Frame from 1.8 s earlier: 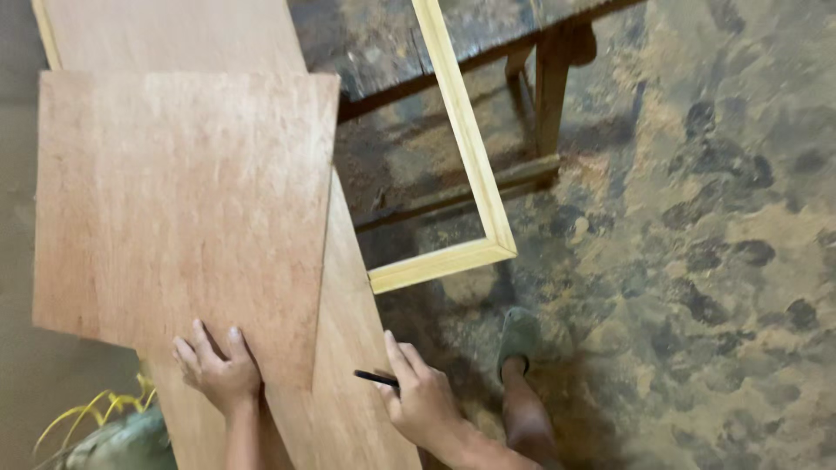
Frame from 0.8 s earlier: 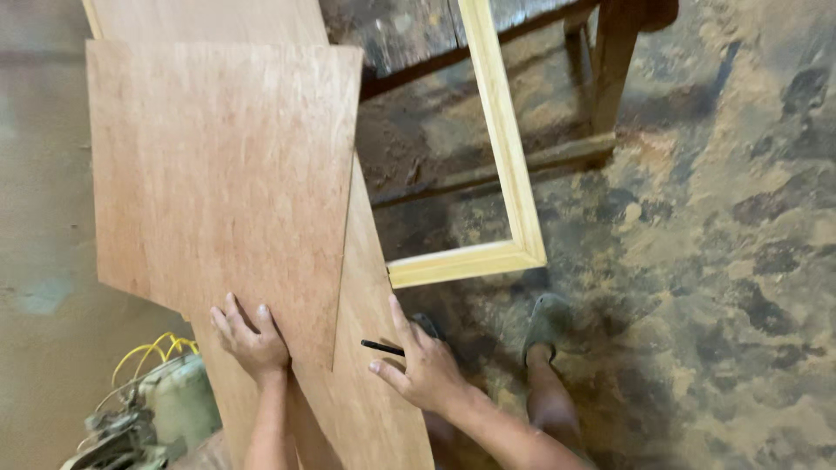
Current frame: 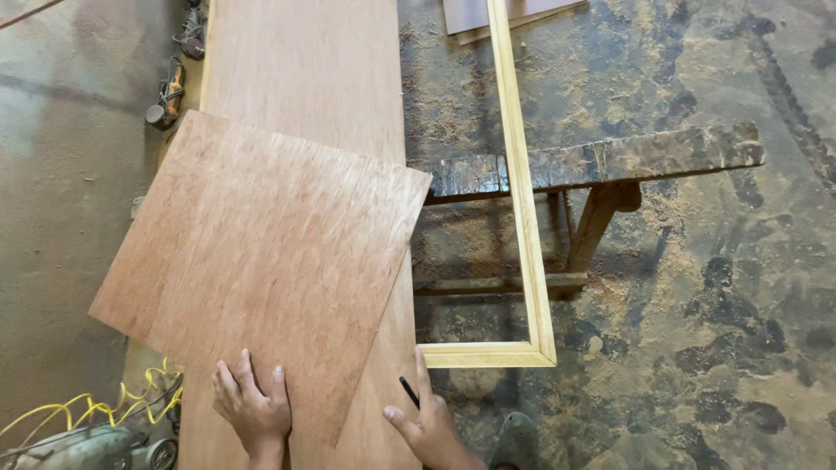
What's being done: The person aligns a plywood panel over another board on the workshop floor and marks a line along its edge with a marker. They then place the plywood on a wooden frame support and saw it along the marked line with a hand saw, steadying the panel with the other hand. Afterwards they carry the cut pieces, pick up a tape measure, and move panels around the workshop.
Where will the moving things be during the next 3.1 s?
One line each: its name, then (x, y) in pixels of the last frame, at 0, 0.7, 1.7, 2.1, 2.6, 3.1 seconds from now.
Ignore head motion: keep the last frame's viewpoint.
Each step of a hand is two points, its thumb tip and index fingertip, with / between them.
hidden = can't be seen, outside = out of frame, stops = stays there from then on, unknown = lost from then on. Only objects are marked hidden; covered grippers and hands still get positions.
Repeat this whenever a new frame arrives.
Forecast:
small square plywood panel: (268, 268) (259, 243) (264, 324) (235, 325) (282, 297) (267, 293)
black marker: (410, 393) (408, 435) outside (378, 450) (439, 422) (475, 360)
left hand: (280, 370)/(242, 353) (269, 380)/(230, 362) (272, 382)/(230, 364) (152, 360)/(104, 343) (144, 317)/(96, 303) (164, 368)/(136, 345)
right hand: (389, 411)/(425, 349) (382, 449)/(416, 383) (438, 462)/(433, 455) (358, 465)/(372, 417) (426, 412)/(437, 402) (454, 379)/(470, 337)

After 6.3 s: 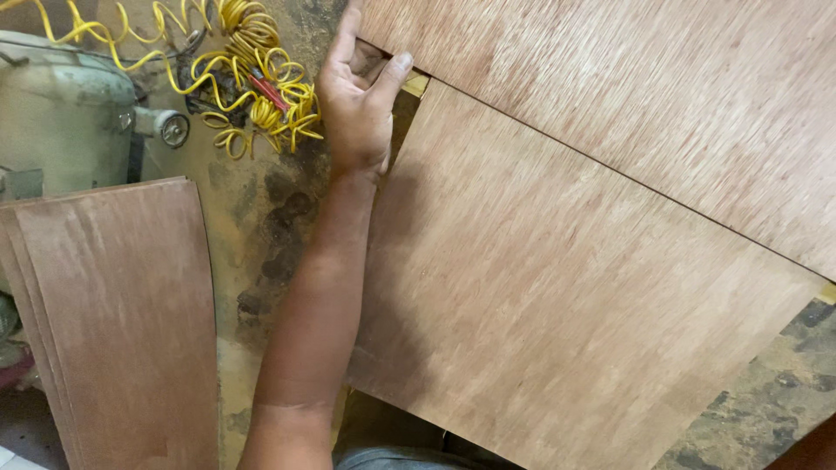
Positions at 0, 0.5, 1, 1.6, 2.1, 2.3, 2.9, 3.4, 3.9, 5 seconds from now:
small square plywood panel: (640, 85) (643, 94) (666, 102) (645, 112) (609, 78) (692, 93) (742, 107) (731, 118) (674, 114) (634, 82)
black marker: hidden hidden hidden outside outside outside (596, 225) (490, 166) (416, 148) (812, 349)
left hand: (406, 57)/outside (403, 55)/outside (388, 61)/(343, 8) (343, 132)/(324, 96) (428, 89)/(438, 35) (579, 95)/(652, 31) (570, 102)/(689, 41) (594, 84)/(676, 40) (561, 116)/(670, 56) (504, 100)/(594, 39)

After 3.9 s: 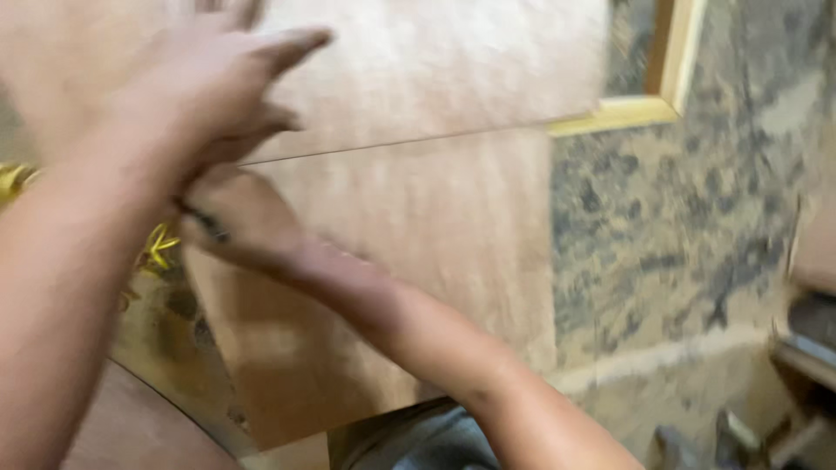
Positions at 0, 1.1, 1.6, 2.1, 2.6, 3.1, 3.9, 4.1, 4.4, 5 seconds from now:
small square plywood panel: (366, 65) (316, 52) outside outside outside (286, 104) outside outside outside outside
black marker: (202, 221) (541, 162) (520, 181) (531, 153) (555, 189) (510, 95) (442, 168) (391, 222) (316, 253) (183, 233)
left hand: (291, 120)/(324, 28) (251, 131)/(279, 40) (259, 106)/(183, 9) outside (226, 219)/(250, 197) (361, 435)/(338, 386) outside outside outside outside
right hand: (175, 206)/(179, 189) (568, 140)/(561, 139) (536, 197)/(532, 209) (555, 185)/(532, 193) (586, 217)/(561, 231) (516, 152)/(506, 170) (431, 279)/(429, 284) (379, 342)/(378, 339) (291, 401)/(292, 393) (94, 379)/(108, 367)

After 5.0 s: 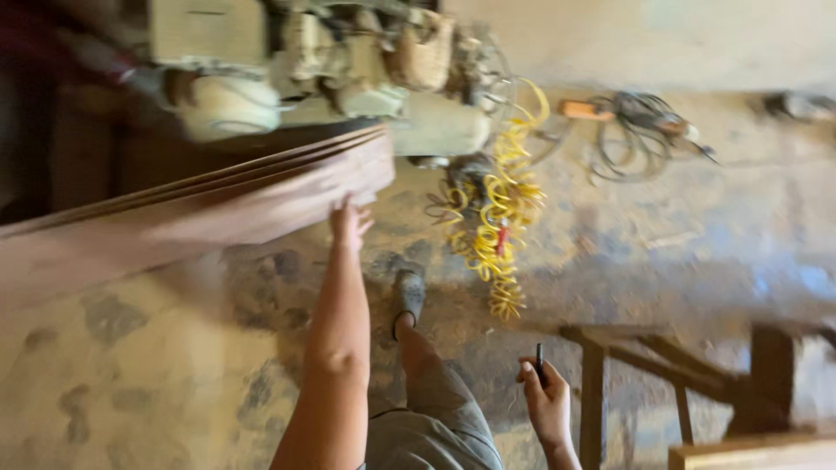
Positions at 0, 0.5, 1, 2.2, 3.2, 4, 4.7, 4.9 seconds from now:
small square plywood panel: (307, 196) (284, 193) stops
black marker: (539, 363) (459, 259) (300, 237) outside outside outside hidden hidden
left hand: (351, 183)/(333, 190) (326, 305)/(311, 297) (194, 379)/(196, 367) outside outside outside (131, 416)/(140, 421) outside
right hand: (525, 367)/(519, 363) (451, 283)/(438, 282) (250, 284)/(245, 285) outside outside outside outside outside

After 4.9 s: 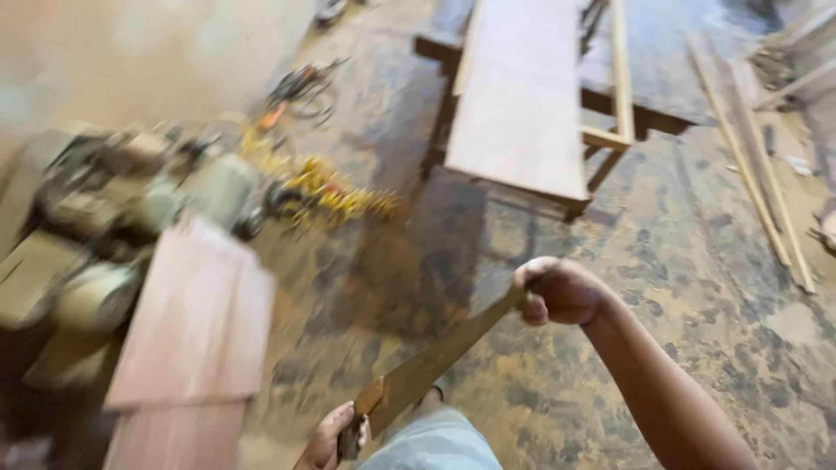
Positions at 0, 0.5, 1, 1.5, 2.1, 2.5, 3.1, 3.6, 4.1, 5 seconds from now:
long plywood board: (522, 85) (522, 85) (522, 85) (533, 65) (545, 39) (534, 39) (511, 88) (512, 92) (511, 97) (509, 100)
hand saw with wooden handle: (425, 366) (633, 210) (706, 202) (591, 129) (555, 110) (540, 111) (525, 122) (526, 119) (530, 115) (520, 103)
left hand: (351, 402)/(367, 408) (597, 241)/(598, 238) (535, 230)/(531, 246) (513, 216)/(514, 218) (505, 232)/(504, 238) (505, 192)/(492, 192) (445, 127)/(446, 138) (444, 131)/(451, 141) stops
right hand: (540, 265)/(531, 283) (593, 270)/(584, 263) (684, 249)/(684, 253) (617, 172)/(622, 181) (587, 142)/(595, 147) (574, 131)/(581, 144) (572, 117)/(581, 130) (575, 112)/(586, 126) (576, 105)/(588, 118) (549, 96)/(566, 110)

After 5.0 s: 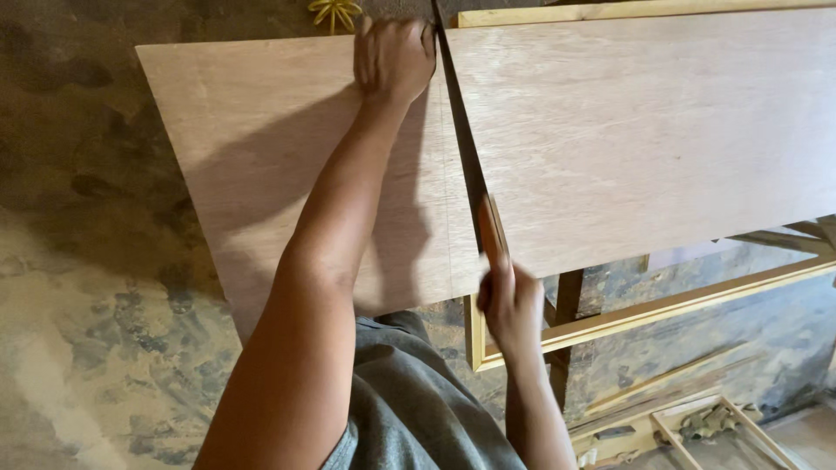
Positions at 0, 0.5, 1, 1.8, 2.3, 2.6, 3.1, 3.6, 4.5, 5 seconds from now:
long plywood board: (549, 150) (550, 150) (555, 152) (564, 152) (565, 153) (562, 150) (562, 150) (551, 152) stops
hand saw with wooden handle: (474, 176) (476, 181) (476, 164) (458, 69) (456, 64) (479, 180) (485, 209) (482, 210) (459, 139) (451, 112)
right hand: (501, 239)/(479, 280) (503, 240)/(481, 282) (512, 229)/(487, 277) (492, 142)/(476, 196) (488, 134)/(472, 185) (503, 246)/(487, 285) (523, 271)/(491, 304) (515, 281)/(486, 298) (482, 209)/(468, 251) (473, 171)/(462, 216)

